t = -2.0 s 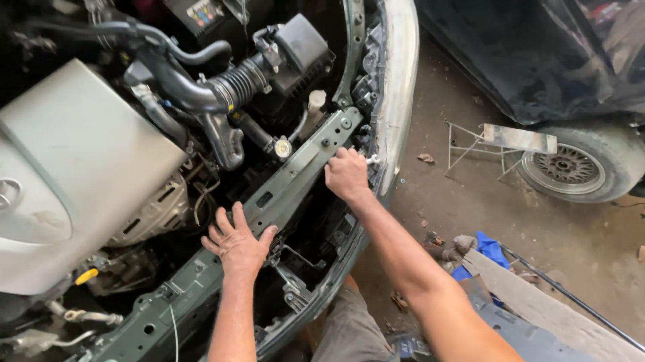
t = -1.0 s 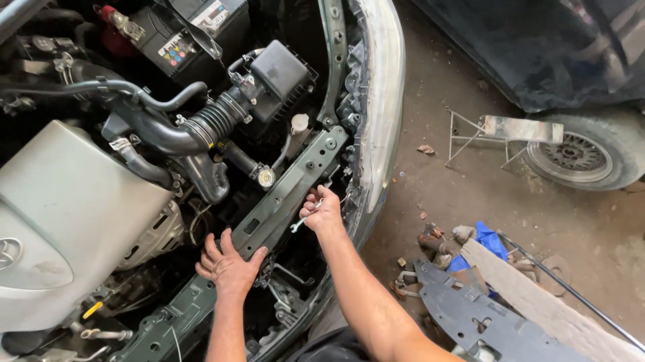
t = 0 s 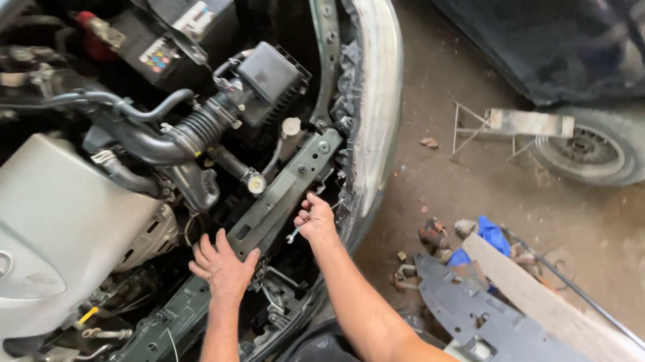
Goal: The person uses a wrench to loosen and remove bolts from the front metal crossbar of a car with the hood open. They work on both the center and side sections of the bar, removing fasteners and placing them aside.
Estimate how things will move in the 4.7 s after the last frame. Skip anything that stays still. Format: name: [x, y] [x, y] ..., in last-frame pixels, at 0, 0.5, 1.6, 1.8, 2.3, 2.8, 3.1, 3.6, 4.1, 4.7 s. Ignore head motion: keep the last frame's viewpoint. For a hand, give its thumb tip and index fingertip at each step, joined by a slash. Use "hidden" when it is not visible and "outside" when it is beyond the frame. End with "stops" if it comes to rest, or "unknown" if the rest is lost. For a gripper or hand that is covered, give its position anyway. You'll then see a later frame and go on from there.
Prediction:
small silver wrench: [298, 229] [295, 228] [290, 226] [292, 229] [308, 205] [313, 200] [307, 199] [308, 199] [314, 193] [313, 194]
left hand: [260, 254]/[223, 231] [307, 197]/[311, 186] [302, 181]/[301, 172] [306, 179]/[299, 167] [309, 200]/[293, 158] [311, 198]/[293, 156] [310, 198]/[292, 155] [312, 196]/[294, 158] [312, 194]/[292, 159] [314, 189]/[290, 151]
right hand: [310, 195]/[310, 198] [313, 207]/[308, 201] [313, 201]/[312, 202] [316, 201]/[312, 203] [305, 208]/[299, 203] [310, 200]/[310, 194] [307, 199]/[306, 192] [306, 198]/[302, 193] [312, 198]/[305, 201] [314, 197]/[306, 201]

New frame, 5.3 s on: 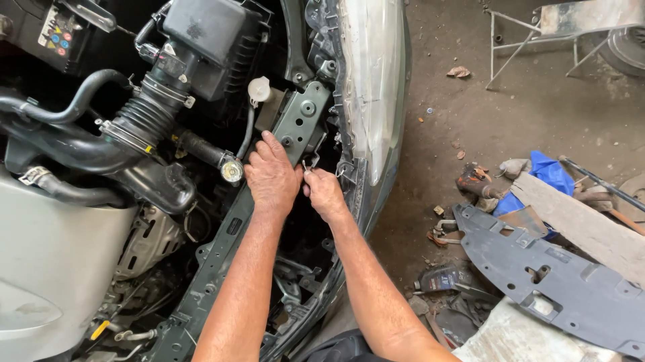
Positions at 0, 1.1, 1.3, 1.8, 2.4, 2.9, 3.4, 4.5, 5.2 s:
small silver wrench: [305, 169] [305, 173] [303, 173] [303, 170] [312, 177] [344, 150] [326, 145] [315, 161] [304, 169]
left hand: [301, 167]/[263, 131] [300, 170]/[264, 127] [300, 172]/[263, 128] [301, 171]/[265, 130] [302, 168]/[263, 130] [315, 191]/[296, 166] [321, 173]/[311, 153] [317, 162]/[317, 158] [319, 162]/[318, 158]
right hand: [307, 171]/[301, 183] [307, 177]/[297, 174] [305, 175]/[296, 171] [305, 172]/[300, 181] [311, 169]/[312, 179] [334, 156]/[331, 153] [327, 138]/[329, 140] [314, 159]/[315, 158] [304, 171]/[310, 162]

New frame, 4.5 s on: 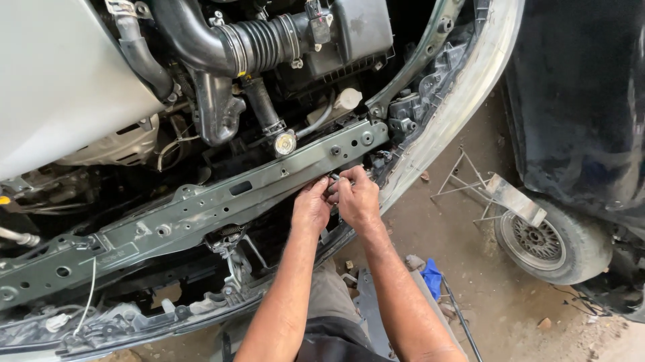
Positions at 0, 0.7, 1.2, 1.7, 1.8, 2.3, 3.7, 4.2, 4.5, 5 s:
small silver wrench: [341, 179] [331, 179] [327, 179] [338, 177] [334, 179] [330, 176] [319, 180] [325, 184] stops
right hand: [343, 177]/[341, 177] [332, 181]/[337, 177] [327, 188]/[335, 189] [347, 184]/[347, 181] [343, 183]/[344, 182] [337, 178]/[336, 173] [330, 189]/[335, 184] [331, 188]/[339, 189] stops

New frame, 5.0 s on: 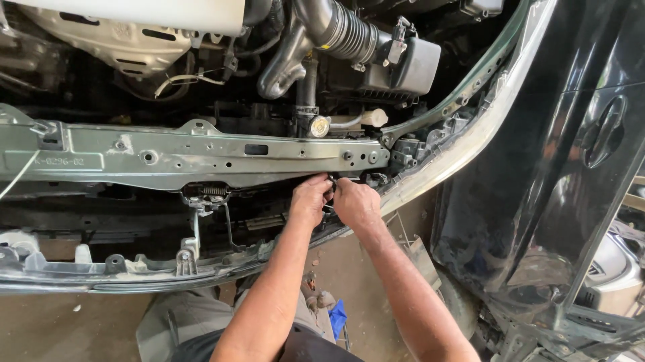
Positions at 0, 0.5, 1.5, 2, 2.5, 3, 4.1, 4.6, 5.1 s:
small silver wrench: [334, 182] [337, 179] [353, 174] [339, 186] [343, 176] [345, 178] hidden [90, 188] hidden
left hand: [329, 182]/[331, 174] [328, 180]/[332, 175] [298, 191]/[300, 184] [358, 160]/[369, 144] [347, 171]/[367, 132] [351, 172]/[363, 137] [359, 177]/[368, 157] [92, 203]/[76, 179] outside/[20, 172]
right hand: [338, 186]/[342, 192] [342, 184]/[344, 189] [344, 175]/[347, 181] [345, 183]/[336, 179] [339, 180]/[337, 178] [342, 179]/[342, 183] [345, 188]/[344, 193] [112, 204]/[117, 188] outside

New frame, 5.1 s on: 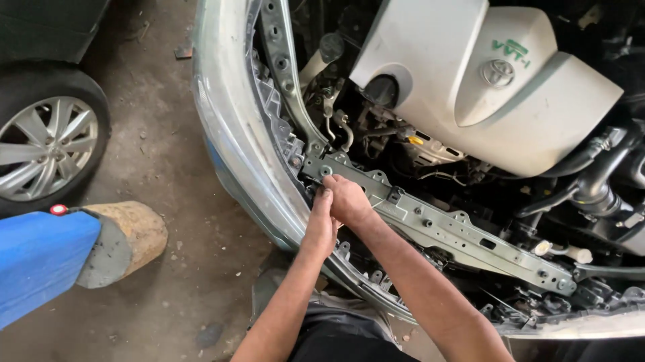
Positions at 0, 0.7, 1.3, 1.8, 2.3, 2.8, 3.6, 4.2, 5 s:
small silver wrench: hidden hidden hidden hidden [333, 184] [322, 176] [329, 178] [327, 178] [320, 175]
left hand: [327, 193]/[331, 184] [345, 207]/[327, 184] [320, 193]/[324, 165] [293, 135]/[278, 100] [292, 101]/[262, 69] [292, 102]/[264, 73] stops
right hand: [320, 195]/[327, 189] [330, 176]/[335, 177] [331, 175]/[333, 182] [329, 186]/[329, 182] [344, 185]/[335, 179] [332, 183]/[327, 178] [341, 190]/[341, 183] [341, 192]/[339, 182] [331, 184]/[328, 179]

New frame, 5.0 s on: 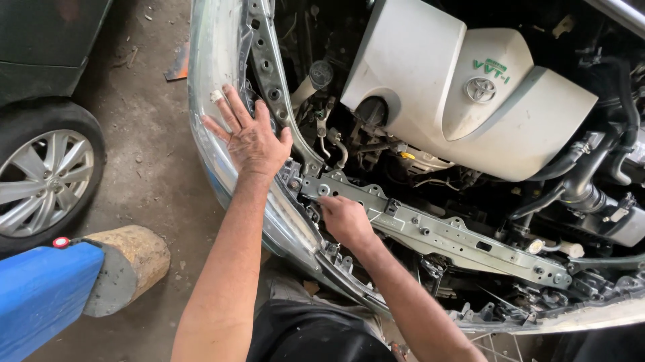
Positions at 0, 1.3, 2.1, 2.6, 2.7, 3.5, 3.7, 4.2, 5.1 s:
small silver wrench: [313, 199] hidden hidden hidden hidden [352, 182] [346, 179] [350, 185] [346, 213]
left hand: [286, 130]/[256, 106] [338, 170]/[324, 165] [331, 168]/[322, 167] [320, 163]/[320, 161] [322, 163]/[322, 161] [333, 163]/[334, 159] [330, 164]/[333, 161] [322, 161]/[323, 163] [335, 159]/[332, 156]
right hand: [324, 208]/[321, 202] [302, 212]/[305, 208] [307, 211]/[307, 199] [295, 206]/[296, 199] [300, 205]/[300, 199] [360, 192]/[356, 183] [355, 188]/[350, 178] [359, 193]/[354, 188] [358, 221]/[351, 214]

